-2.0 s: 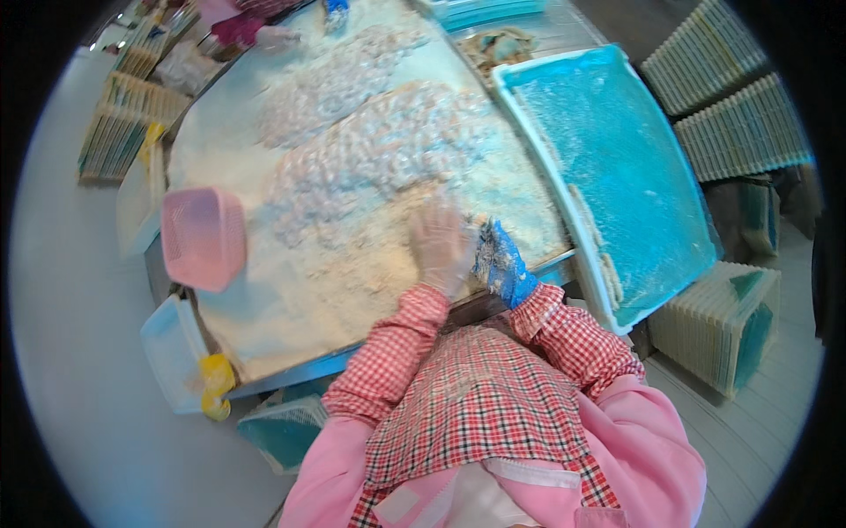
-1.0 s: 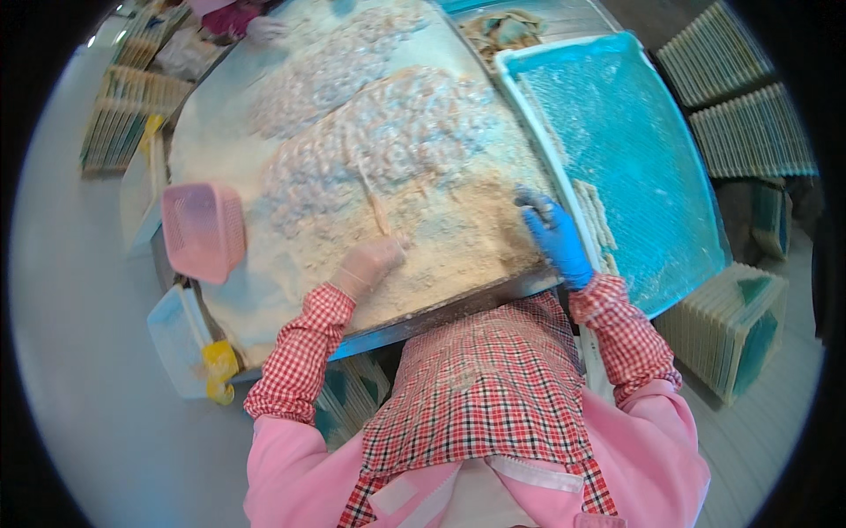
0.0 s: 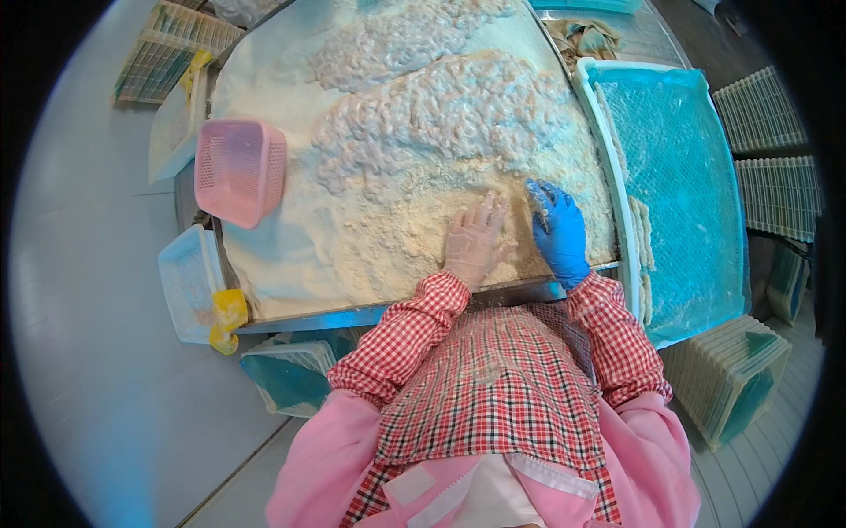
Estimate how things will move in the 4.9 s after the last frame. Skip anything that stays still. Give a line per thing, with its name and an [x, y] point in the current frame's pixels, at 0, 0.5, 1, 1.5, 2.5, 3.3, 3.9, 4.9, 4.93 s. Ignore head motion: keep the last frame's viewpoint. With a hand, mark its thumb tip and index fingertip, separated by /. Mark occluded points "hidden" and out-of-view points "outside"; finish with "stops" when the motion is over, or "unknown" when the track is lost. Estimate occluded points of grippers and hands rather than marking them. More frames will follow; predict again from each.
flour-coated meat strips: [454, 199] [456, 201] [498, 225] [502, 231] [620, 147] [619, 134] stops
left hand: [504, 233]/[482, 193] [466, 211]/[457, 198] [484, 240]/[478, 219] [491, 201]/[478, 166] [502, 199]/[495, 183] [441, 246]/[427, 229] [424, 190]/[419, 180] [432, 209]/[428, 199] [438, 209]/[433, 200]
right hand: [537, 215]/[533, 182] [529, 237]/[514, 220] [502, 202]/[483, 209] [516, 195]/[486, 191] [646, 125]/[631, 129] [480, 235]/[486, 197] [528, 207]/[523, 179] [484, 230]/[481, 220] [486, 222]/[483, 216]

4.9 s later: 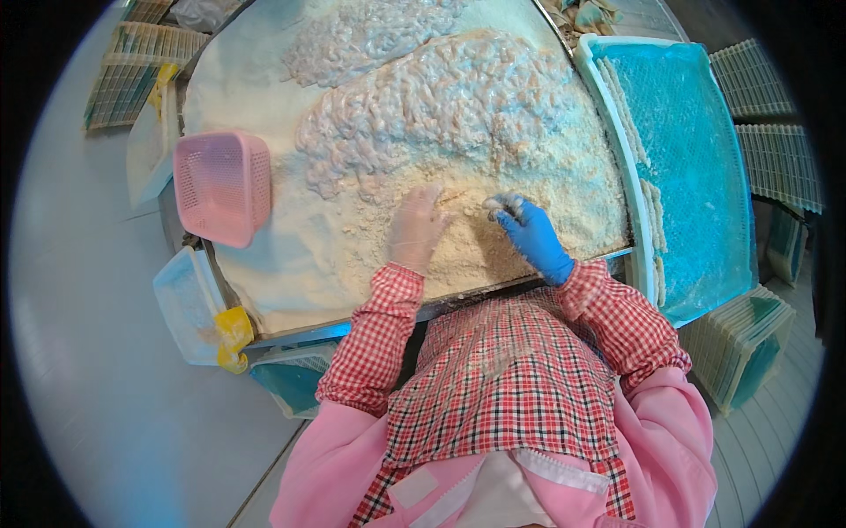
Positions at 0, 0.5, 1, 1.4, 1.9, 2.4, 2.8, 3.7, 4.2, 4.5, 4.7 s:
flour-coated meat strips: [453, 195] [481, 210] [486, 226] [491, 238] [565, 227] [513, 210] [508, 207] [507, 215] [507, 219] [499, 221] [549, 237]
left hand: [441, 205]/[435, 195] [474, 212]/[463, 188] [527, 215]/[516, 174] [391, 227]/[364, 219] [425, 234]/[415, 214] [448, 224]/[445, 215] [482, 234]/[477, 211] [516, 230]/[512, 186] [475, 196]/[455, 164] [467, 199]/[447, 170] [516, 214]/[501, 172]
right hand: [494, 215]/[490, 208] [500, 192]/[476, 189] [512, 213]/[498, 179] [506, 205]/[481, 213] [565, 200]/[551, 198] [544, 180]/[508, 172] [538, 181]/[505, 169] [510, 226]/[498, 194] [526, 185]/[502, 189] [518, 184]/[488, 184] [525, 195]/[492, 184]

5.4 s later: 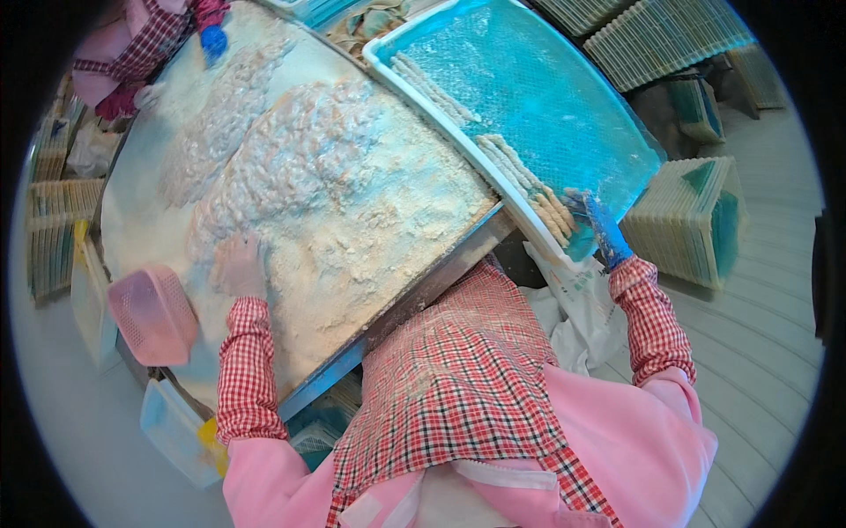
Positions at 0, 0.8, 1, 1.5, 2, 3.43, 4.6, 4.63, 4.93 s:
flour-coated meat strips: hidden hidden [293, 271] [366, 229] [313, 255] [346, 247] hidden hidden hidden
left hand: [257, 247]/[254, 232] [288, 281]/[277, 273] [288, 291]/[281, 278] [295, 285]/[286, 271] [296, 306]/[289, 293] [328, 242]/[324, 232] [371, 243]/[351, 210] [376, 243]/[358, 209] [391, 225]/[375, 190]
right hand: [587, 194]/[572, 189] [370, 256]/[344, 246] [365, 273]/[340, 256] [369, 237]/[358, 222] [326, 274]/[312, 255] [369, 202]/[342, 219] [368, 232]/[352, 210] [369, 231]/[353, 207] [379, 237]/[361, 224]

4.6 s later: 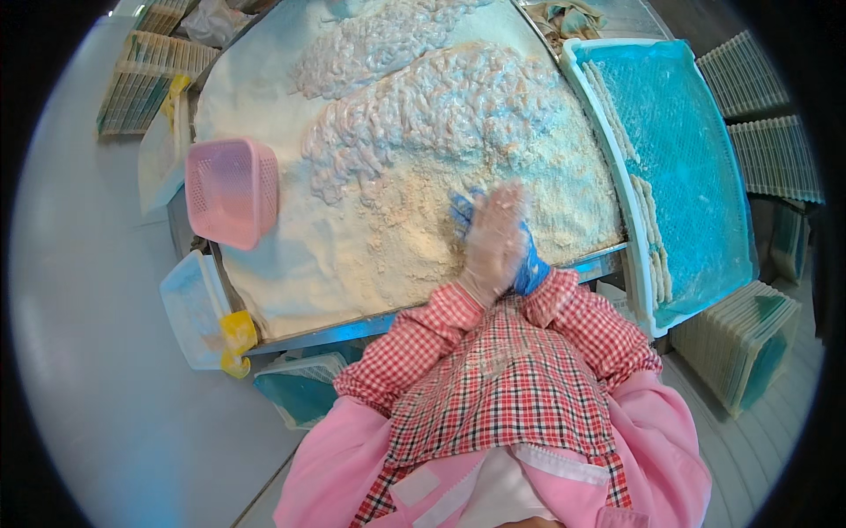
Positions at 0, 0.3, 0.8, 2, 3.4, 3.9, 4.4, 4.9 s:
flour-coated meat strips: hidden hidden [494, 220] [506, 236] [651, 207] stops
left hand: [519, 226]/[515, 186] [537, 215]/[535, 176] [462, 215]/[451, 181] [497, 200]/[482, 164] [405, 210]/[401, 201] [468, 236]/[451, 222] [489, 213]/[468, 177] [367, 249]/[361, 238]
right hand: [510, 210]/[502, 180] [512, 219]/[496, 199] [495, 215]/[482, 226] [517, 211]/[492, 199] [687, 202]/[670, 201] [490, 225]/[480, 225] [500, 204]/[473, 191] [483, 205]/[470, 204]

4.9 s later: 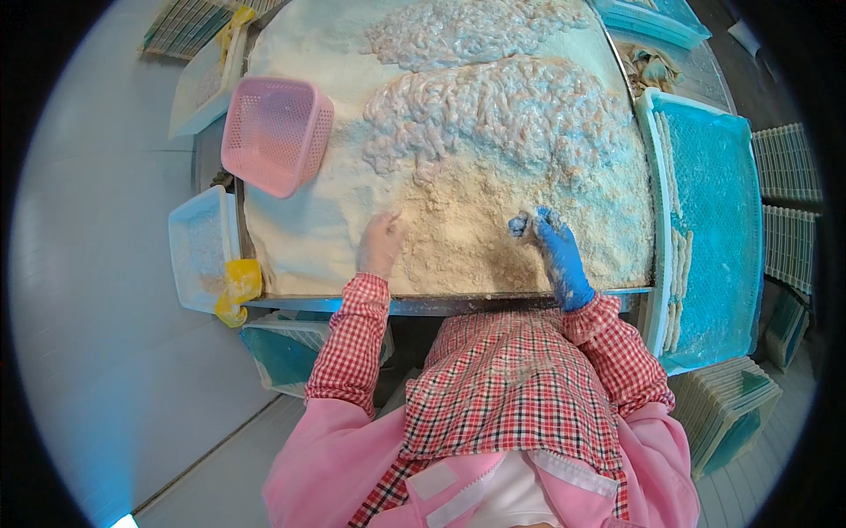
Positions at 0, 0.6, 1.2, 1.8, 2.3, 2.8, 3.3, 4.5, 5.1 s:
flour-coated meat strips: [530, 228] [511, 229] [524, 242] [537, 255] [620, 291] [685, 324] stops
flour-coated meat strips: hidden hidden hidden hidden hidden hidden hidden [558, 219] [518, 215]
left hand: [403, 228]/[399, 216] [495, 231]/[488, 211] [543, 244]/[552, 211] [537, 222]/[525, 182] [530, 225]/[517, 188] [435, 145]/[417, 139] [425, 139]/[419, 126] [503, 224]/[493, 205] [509, 242]/[508, 219]
right hand: [539, 217]/[524, 212] [531, 204]/[497, 201] [541, 236]/[536, 202] [543, 229]/[522, 215] [538, 214]/[511, 201] [696, 308]/[686, 299] [702, 323]/[699, 316] [553, 240]/[551, 207] [530, 224]/[515, 223]

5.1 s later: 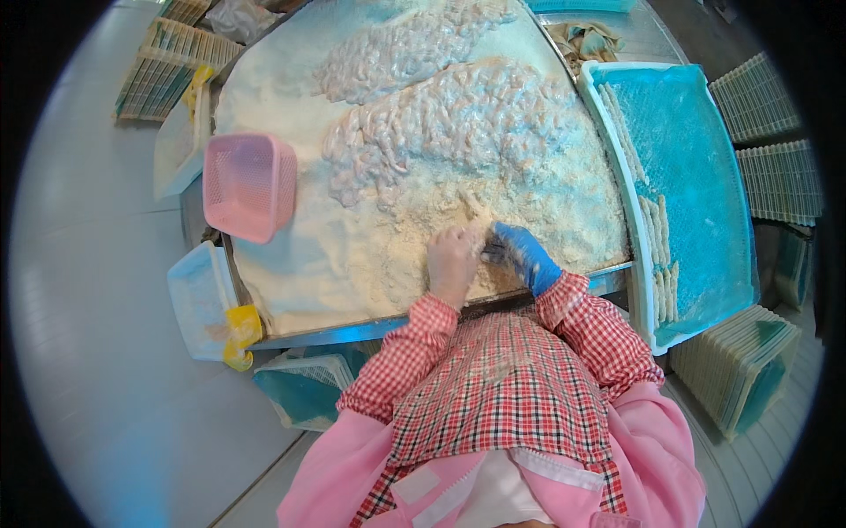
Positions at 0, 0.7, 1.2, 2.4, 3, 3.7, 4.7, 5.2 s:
flour-coated meat strips: [481, 219] [545, 216] [620, 121] [626, 130] stops
flour-coated meat strips: hidden hidden hidden [492, 229] [487, 246] [480, 268] [551, 207] [639, 131]
left hand: [478, 247]/[472, 225] [498, 178]/[474, 144] [381, 154]/[367, 153] [438, 237]/[431, 219] [505, 221]/[489, 188] [447, 246]/[444, 230] [488, 247]/[489, 212] [499, 252]/[495, 215]
right hand: [494, 226]/[481, 227] [549, 201]/[533, 200] [643, 99]/[628, 100] [485, 240]/[480, 221] [502, 210]/[475, 205] [491, 273]/[478, 255] [557, 178]/[536, 181] [647, 103]/[632, 106]

